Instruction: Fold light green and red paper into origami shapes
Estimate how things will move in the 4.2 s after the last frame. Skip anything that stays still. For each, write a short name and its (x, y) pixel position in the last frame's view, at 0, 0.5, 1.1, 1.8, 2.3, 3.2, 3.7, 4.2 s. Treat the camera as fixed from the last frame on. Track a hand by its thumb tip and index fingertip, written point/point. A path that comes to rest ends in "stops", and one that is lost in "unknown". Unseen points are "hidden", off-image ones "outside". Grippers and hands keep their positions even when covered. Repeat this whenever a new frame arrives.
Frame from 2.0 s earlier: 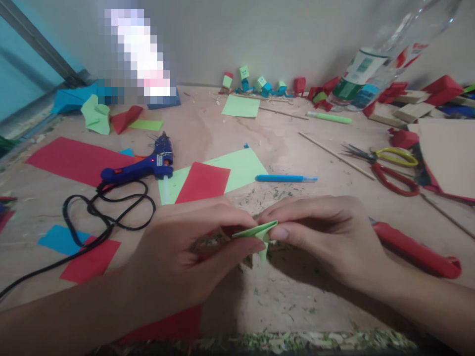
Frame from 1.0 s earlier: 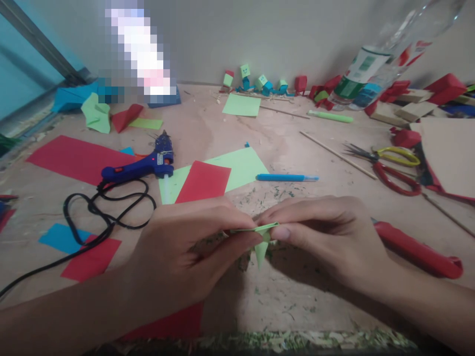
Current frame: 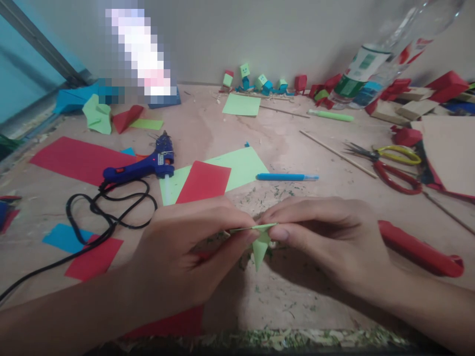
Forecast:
folded light green origami paper: (260, 242) (260, 242) (261, 243) (254, 226) (248, 216) (255, 225) stops
left hand: (254, 231)/(261, 239) (253, 231)/(268, 238) (253, 229)/(262, 242) (246, 204)/(252, 214) (246, 193)/(241, 204) (256, 210)/(246, 225) stops
right hand: (264, 231)/(262, 232) (261, 232)/(263, 232) (264, 233)/(263, 236) (254, 234)/(247, 243) (251, 237)/(251, 245) (260, 218)/(261, 224) (261, 209)/(262, 226) (262, 213)/(276, 239)

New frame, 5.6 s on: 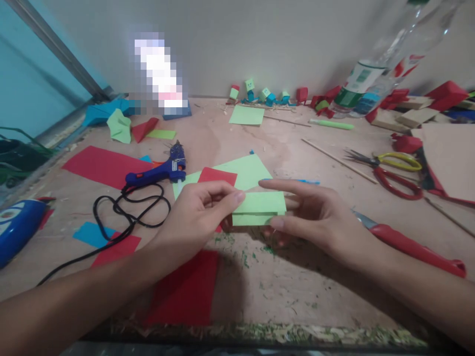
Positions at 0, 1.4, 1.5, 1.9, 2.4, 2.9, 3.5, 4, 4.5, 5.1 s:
folded light green origami paper: (258, 208) (272, 217) (269, 218) (258, 220) (258, 225) (260, 216) (261, 234) (264, 225) (262, 219) (255, 207)
left hand: (249, 195)/(247, 204) (255, 218)/(253, 229) (253, 213)/(257, 222) (245, 202)/(256, 216) (248, 208)/(254, 201) (247, 199)/(248, 202) (259, 217)/(259, 234) (258, 210)/(253, 229) (254, 212)/(257, 198) (253, 215)/(256, 180)
right hand: (266, 220)/(255, 186) (272, 210)/(264, 204) (271, 213)/(265, 210) (264, 222)/(268, 230) (262, 217)/(260, 212) (279, 209)/(264, 203) (264, 217)/(263, 235) (267, 209)/(267, 227) (270, 200)/(277, 221) (258, 221)/(261, 216)

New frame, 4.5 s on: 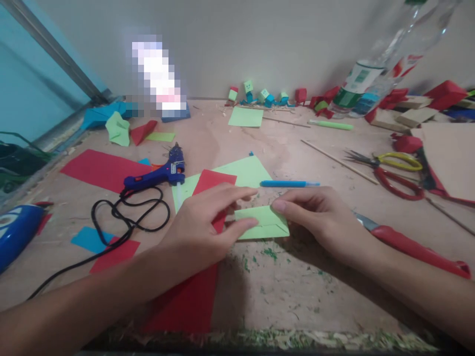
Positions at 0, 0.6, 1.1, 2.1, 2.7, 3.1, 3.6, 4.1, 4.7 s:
folded light green origami paper: (262, 222) (255, 210) (262, 201) (262, 207) (260, 215) (265, 215) (262, 216) (262, 221) (265, 219)
left hand: (254, 215)/(257, 201) (252, 218)/(255, 182) (259, 217)/(254, 199) (254, 207)/(254, 198) (253, 208)/(254, 206) (256, 212)/(262, 204) (254, 210)/(256, 205) (250, 204)/(248, 216) (255, 210)/(252, 216)
right hand: (270, 202)/(277, 224) (258, 225)/(261, 219) (270, 204)/(275, 208) (270, 210)/(260, 196) (268, 212)/(258, 204) (283, 199)/(270, 204) (270, 207)/(265, 200) (266, 214)/(267, 223) (264, 213)/(268, 228)

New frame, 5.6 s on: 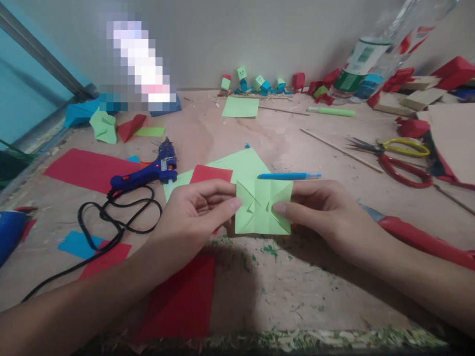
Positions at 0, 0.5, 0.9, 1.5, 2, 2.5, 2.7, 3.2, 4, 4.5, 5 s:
folded light green origami paper: (263, 207) (261, 211) (263, 220) (266, 219) (264, 217) (273, 202) (274, 205) (268, 203) (256, 191) (263, 201) (263, 208)
left hand: (246, 200)/(246, 202) (246, 202)/(243, 202) (248, 207)/(246, 214) (253, 206)/(255, 199) (242, 200)/(252, 194) (239, 221)/(250, 193) (244, 228)/(261, 227) (253, 209)/(257, 217) (240, 196)/(238, 204) (248, 206)/(237, 210) (253, 207)/(255, 225)
right hand: (271, 210)/(261, 211) (270, 210)/(270, 225) (262, 211)/(253, 215) (264, 210)/(252, 201) (269, 205)/(260, 195) (272, 200)/(268, 206) (272, 199)/(268, 206) (263, 206)/(263, 218) (271, 205)/(280, 208) (268, 210)/(264, 210) (267, 202)/(271, 223)

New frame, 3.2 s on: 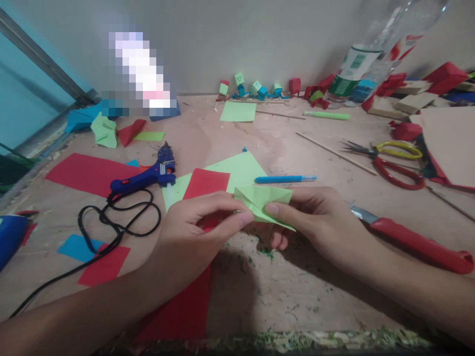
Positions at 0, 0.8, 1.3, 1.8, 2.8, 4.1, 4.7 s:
folded light green origami paper: (263, 206) (251, 194) (257, 203) (257, 210) (264, 196) (258, 209) (259, 207)
left hand: (248, 211)/(252, 219) (236, 199)/(234, 207) (243, 208)/(233, 212) (248, 210)/(250, 227) (248, 210)/(237, 207) (247, 209)/(247, 222) (252, 216)/(248, 239)
right hand: (257, 208)/(258, 220) (265, 208)/(274, 210) (261, 213)/(258, 212) (261, 204)/(265, 225) (267, 197)/(258, 200) (256, 212)/(261, 220) (251, 221)/(260, 230)

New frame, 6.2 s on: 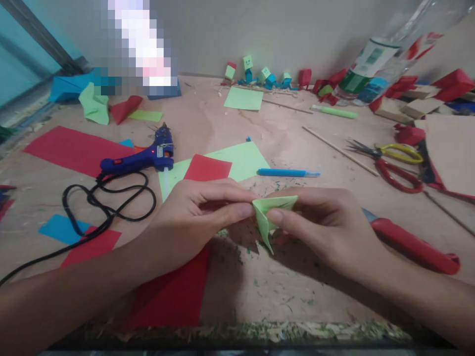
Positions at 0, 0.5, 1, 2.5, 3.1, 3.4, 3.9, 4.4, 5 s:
folded light green origami paper: (269, 216) (271, 225) (271, 225) (263, 240) (281, 222) (289, 215) (278, 210) (265, 214) (265, 209)
left hand: (256, 206)/(268, 205) (264, 218)/(274, 224) (261, 218)/(272, 226) (257, 218)/(259, 234) (263, 229)/(258, 243) (266, 247)/(255, 263) (260, 212)/(258, 229) (265, 227)/(252, 189) (247, 208)/(253, 175)
right hand: (262, 215)/(257, 215) (264, 217)/(263, 232) (262, 217)/(261, 231) (260, 212)/(261, 225) (278, 189)/(279, 196) (289, 178)/(290, 186) (284, 191)/(270, 197) (264, 209)/(269, 235) (269, 204)/(266, 212)

